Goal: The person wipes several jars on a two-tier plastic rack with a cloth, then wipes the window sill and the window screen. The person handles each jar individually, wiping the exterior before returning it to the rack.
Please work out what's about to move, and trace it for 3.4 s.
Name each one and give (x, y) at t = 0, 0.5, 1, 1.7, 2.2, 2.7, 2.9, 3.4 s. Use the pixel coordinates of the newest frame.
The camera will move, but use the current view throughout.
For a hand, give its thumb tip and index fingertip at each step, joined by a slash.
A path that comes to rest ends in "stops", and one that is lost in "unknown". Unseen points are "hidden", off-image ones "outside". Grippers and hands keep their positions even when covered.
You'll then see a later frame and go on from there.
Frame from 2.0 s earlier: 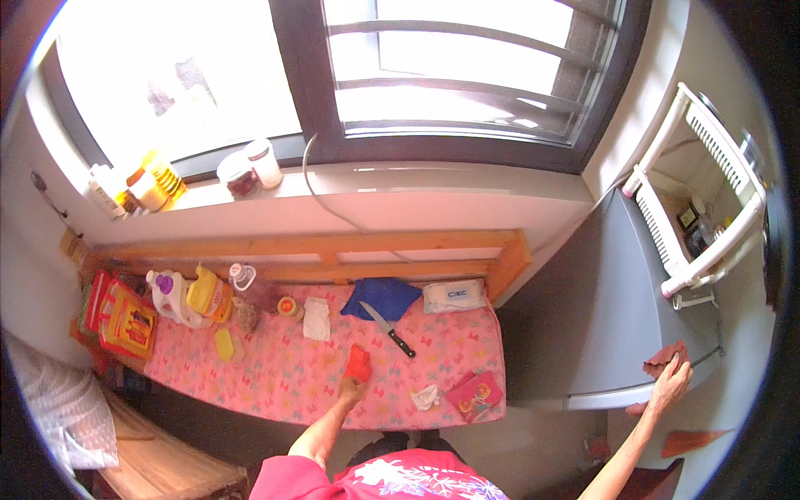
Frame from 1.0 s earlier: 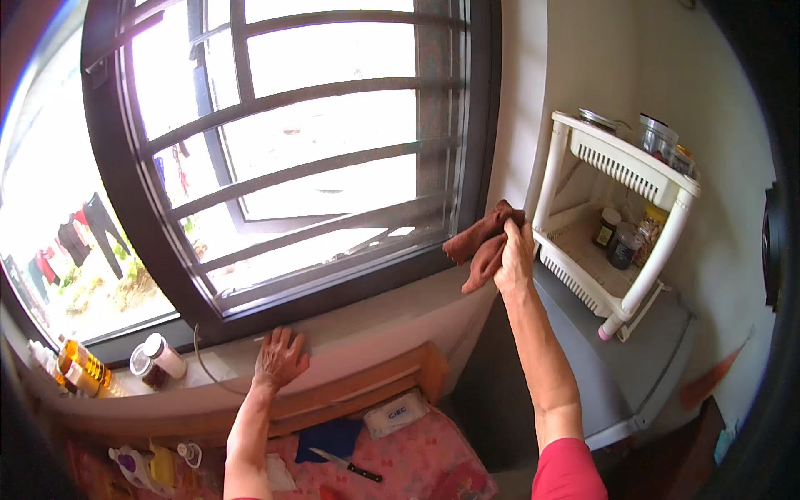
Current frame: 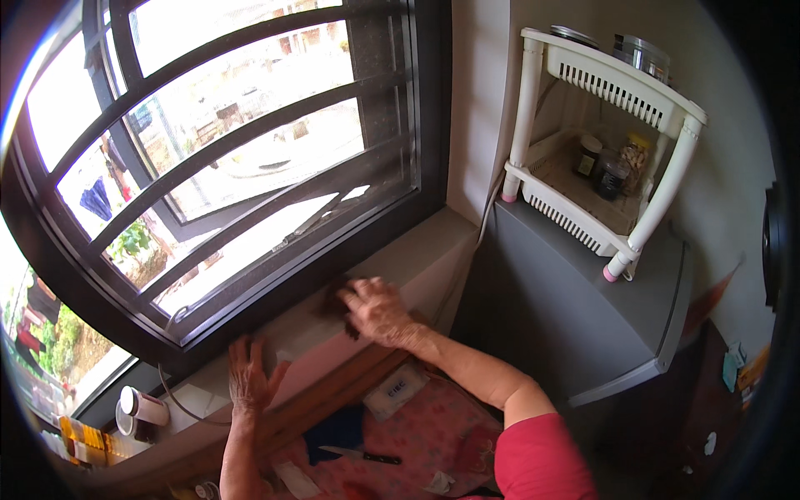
brown cloth: (342, 304) (426, 244) (281, 336) (432, 240) (312, 324) (256, 361) stops
pale jar with white lid: (144, 406) (144, 406) (144, 406) (144, 406) (144, 406) (144, 406) (138, 404) (121, 415)
clear jar with dark red contents: (135, 424) (135, 424) (135, 424) (135, 424) (135, 424) (135, 424) (125, 421) (113, 431)
left hand: (284, 364)/(261, 341) (292, 365)/(262, 337) (301, 374)/(253, 337) (293, 364)/(254, 337) (281, 396)/(256, 383) (169, 396)/(120, 412) (161, 399)/(121, 410) (143, 408)/(109, 419)
right hand: (359, 301)/(356, 286) (417, 243)/(424, 230) (279, 362)/(258, 346) (428, 242)/(432, 224) (313, 336)/(302, 314) (258, 372)/(245, 355) stops

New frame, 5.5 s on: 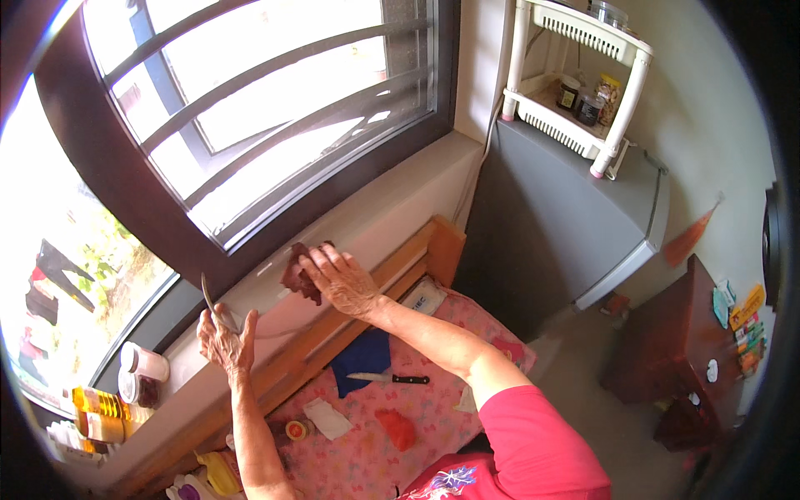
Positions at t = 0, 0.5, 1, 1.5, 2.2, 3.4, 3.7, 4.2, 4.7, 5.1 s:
brown cloth: (304, 271) (451, 194) (422, 227) (447, 190) (378, 198) (386, 295) (433, 302) (462, 308) hidden (561, 396)
framed mesh window screen: (256, 81) (256, 81) (256, 81) (256, 81) (256, 81) (256, 81) outside outside outside outside
left hand: (251, 316)/(219, 309) (240, 324)/(212, 316) (232, 325)/(205, 316) (236, 319)/(210, 310) (235, 324)/(206, 315) (207, 224)/(155, 234) (211, 215)/(163, 241) (304, 319)/(242, 332) (497, 393)/(442, 320) (488, 402)/(424, 316)
right hand: (321, 280)/(306, 257) (452, 206)/(459, 197) (425, 244)/(422, 236) (436, 196)/(454, 186) (382, 209)/(381, 207) (388, 291)/(374, 285) (433, 303)/(422, 294) (473, 311)/(457, 283) unknown

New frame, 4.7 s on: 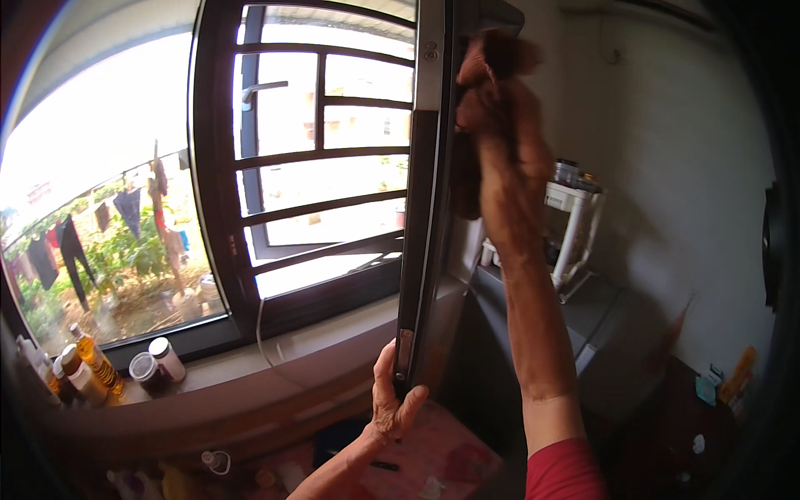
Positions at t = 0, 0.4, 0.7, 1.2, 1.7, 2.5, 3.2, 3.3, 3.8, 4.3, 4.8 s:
brown cloth: (490, 87) (426, 335) (462, 97) (508, 355) (599, 199) (481, 403) (486, 391) (472, 423) (503, 402) (493, 351) (504, 344)
framed mesh window screen: (444, 137) (429, 129) (431, 135) (503, 147) (540, 178) (531, 212) (543, 215) (542, 211) (543, 211) (564, 220) (569, 234)
left hand: (423, 391)/(397, 346) (416, 388)/(388, 343) (437, 391)/(402, 346) (466, 411)/(483, 359) (519, 401)/(526, 349) (476, 430)/(483, 432) (463, 427)/(472, 425) (463, 423)/(482, 417) (504, 398)/(494, 383) (498, 335)/(484, 322) (520, 352)/(525, 339)
right hand: (476, 123)/(492, 70) (420, 335)/(431, 297) (454, 129)/(471, 68) (515, 378)/(504, 364) (589, 178)/(591, 163) (492, 396)/(494, 384) (492, 408)/(494, 385) (479, 446)/(481, 424) (535, 370)/(579, 342) (590, 353)/(635, 332) (611, 346)/(650, 327)

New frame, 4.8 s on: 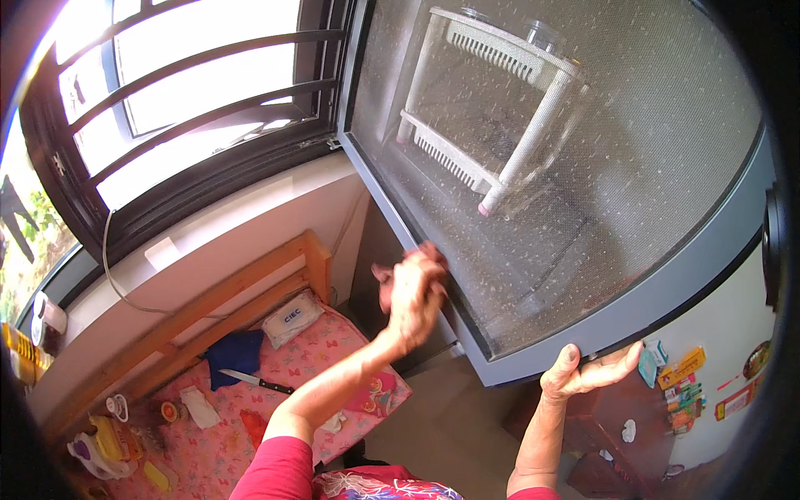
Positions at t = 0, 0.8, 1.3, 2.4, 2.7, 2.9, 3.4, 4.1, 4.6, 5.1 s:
brown cloth: (410, 272) (363, 208) (349, 142) (367, 205) (432, 313) (487, 375) (610, 325) (448, 401) (500, 344) (357, 310)
framed mesh window screen: (544, 125) (525, 96) (511, 101) (530, 90) (532, 78) (546, 92) (569, 80) (561, 90) (550, 74) (501, 53)
left hand: (433, 287)/(442, 272) (396, 205)/(398, 190) (346, 139)/(350, 127) (391, 207)/(379, 185) (465, 331)/(475, 305) (478, 390)/(499, 370) (600, 357)/(629, 316) (462, 372)/(474, 342) (373, 337)/(378, 327) (338, 302)/(368, 292)
right hand: (575, 346)/(642, 341) (592, 343)/(650, 337) (596, 349)/(653, 340) (590, 348)/(647, 339) (585, 343)/(644, 334) (577, 343)/(638, 334) (583, 396)/(632, 330) (450, 384)/(459, 364) (513, 340)/(511, 325) (354, 342)/(348, 311)

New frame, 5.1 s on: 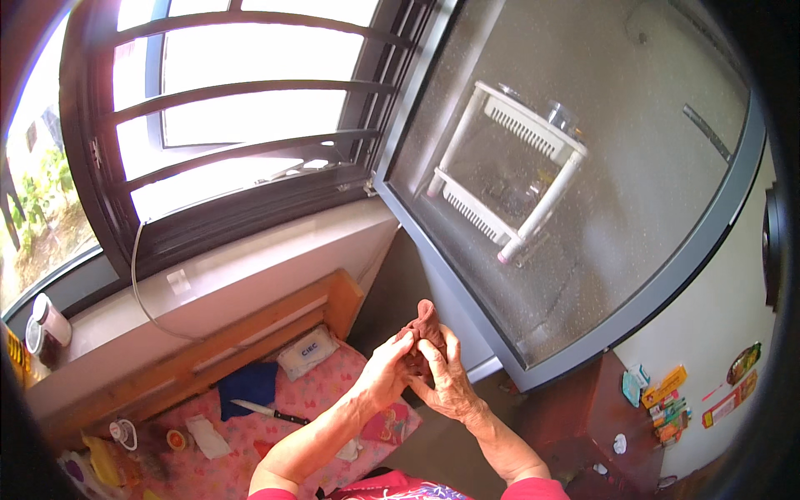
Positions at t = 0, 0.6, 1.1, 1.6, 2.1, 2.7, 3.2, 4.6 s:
brown cloth: (422, 340) (434, 46) (399, 114) (382, 87) (363, 132) (325, 140) (310, 145) (217, 173)
left hand: (409, 333)/(428, 326) (282, 283)/(280, 249) (282, 275)/(281, 248) (286, 271)/(281, 244) stops
right hand: (416, 368)/(420, 340) (440, 49)/(441, 23) (385, 120)/(393, 115) (376, 79)/(383, 70) (366, 117)/(375, 110) (323, 131)/(330, 121) (308, 142)/(304, 132) (208, 170)/(205, 157)

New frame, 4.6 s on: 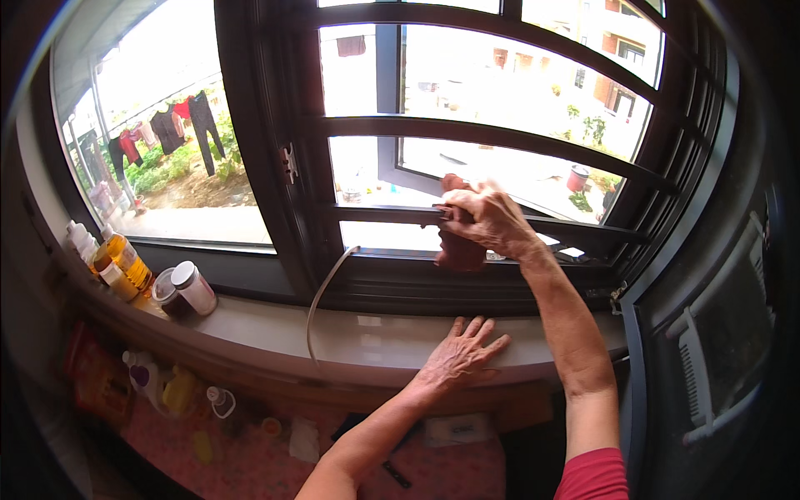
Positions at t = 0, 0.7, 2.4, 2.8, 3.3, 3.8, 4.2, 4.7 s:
brown cloth: (459, 231) (437, 219) (559, 278) (608, 277) (581, 291) (548, 300) (579, 297) (565, 289)
left hand: (495, 369)/(506, 334) (494, 370)/(497, 330) (487, 371)/(492, 328) (489, 372)/(494, 330) (487, 371)/(492, 328) (489, 371)/(493, 314) (489, 370)/(491, 308) (486, 372)/(491, 306)
right hand: (449, 224)/(448, 206) (426, 217)/(430, 196) (551, 300)/(554, 291) (599, 294)/(604, 288) (581, 301)/(585, 292) (534, 317)/(543, 297) (568, 303)/(583, 287) (549, 294)/(567, 280)

